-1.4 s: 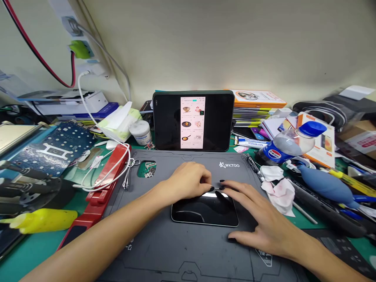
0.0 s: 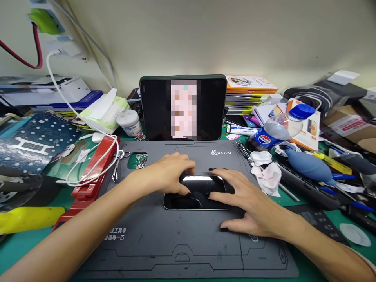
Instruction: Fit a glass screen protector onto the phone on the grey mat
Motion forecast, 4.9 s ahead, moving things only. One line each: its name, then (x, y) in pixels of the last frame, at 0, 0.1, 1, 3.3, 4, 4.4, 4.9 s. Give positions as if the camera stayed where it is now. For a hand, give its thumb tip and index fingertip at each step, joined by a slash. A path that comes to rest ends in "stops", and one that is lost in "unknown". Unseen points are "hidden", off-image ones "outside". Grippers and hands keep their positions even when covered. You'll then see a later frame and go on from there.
right hand: (220, 221)/(208, 198) (218, 222)/(206, 198) (210, 223)/(201, 197) (226, 208)/(219, 196) (237, 203)/(232, 174) (257, 190)/(239, 172) (270, 187)/(242, 174)

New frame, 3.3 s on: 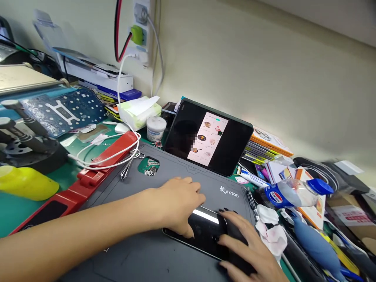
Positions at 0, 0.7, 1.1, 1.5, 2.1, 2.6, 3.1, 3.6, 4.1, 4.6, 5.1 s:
right hand: (222, 259)/(218, 241) (242, 259)/(242, 222) (270, 252)/(247, 222) (286, 255)/(252, 227) (281, 220)/(254, 223) (281, 257)/(252, 224) (229, 250)/(227, 233) (218, 247)/(211, 232) (225, 253)/(215, 230) stops

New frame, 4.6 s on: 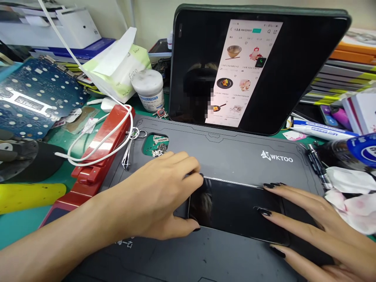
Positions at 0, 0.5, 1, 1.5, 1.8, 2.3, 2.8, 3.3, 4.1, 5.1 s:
right hand: (280, 235)/(263, 216) (282, 235)/(263, 215) (281, 236)/(263, 216) (281, 236)/(264, 217) (279, 236)/(263, 218) (279, 236)/(264, 219) (287, 240)/(270, 222) (284, 238)/(267, 219) (285, 239)/(264, 219) (284, 237)/(261, 216)

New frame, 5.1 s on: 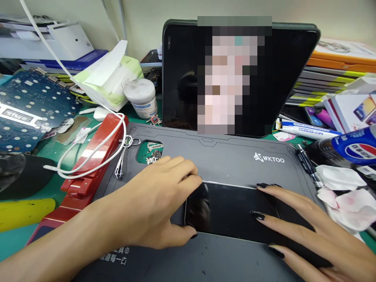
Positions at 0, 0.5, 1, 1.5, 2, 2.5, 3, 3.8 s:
left hand: (191, 222)/(199, 191) (190, 223)/(195, 192) (191, 220)/(195, 190) (184, 215)/(191, 193) (188, 216)/(194, 194) (188, 213)/(196, 192) (188, 215)/(198, 192) (192, 223)/(201, 191)
right hand: (280, 239)/(257, 219) (282, 240)/(260, 221) (281, 236)/(258, 221) (277, 233)/(257, 223) (278, 237)/(260, 226) (280, 237)/(260, 226) (280, 236)/(262, 228) (267, 253)/(286, 191)

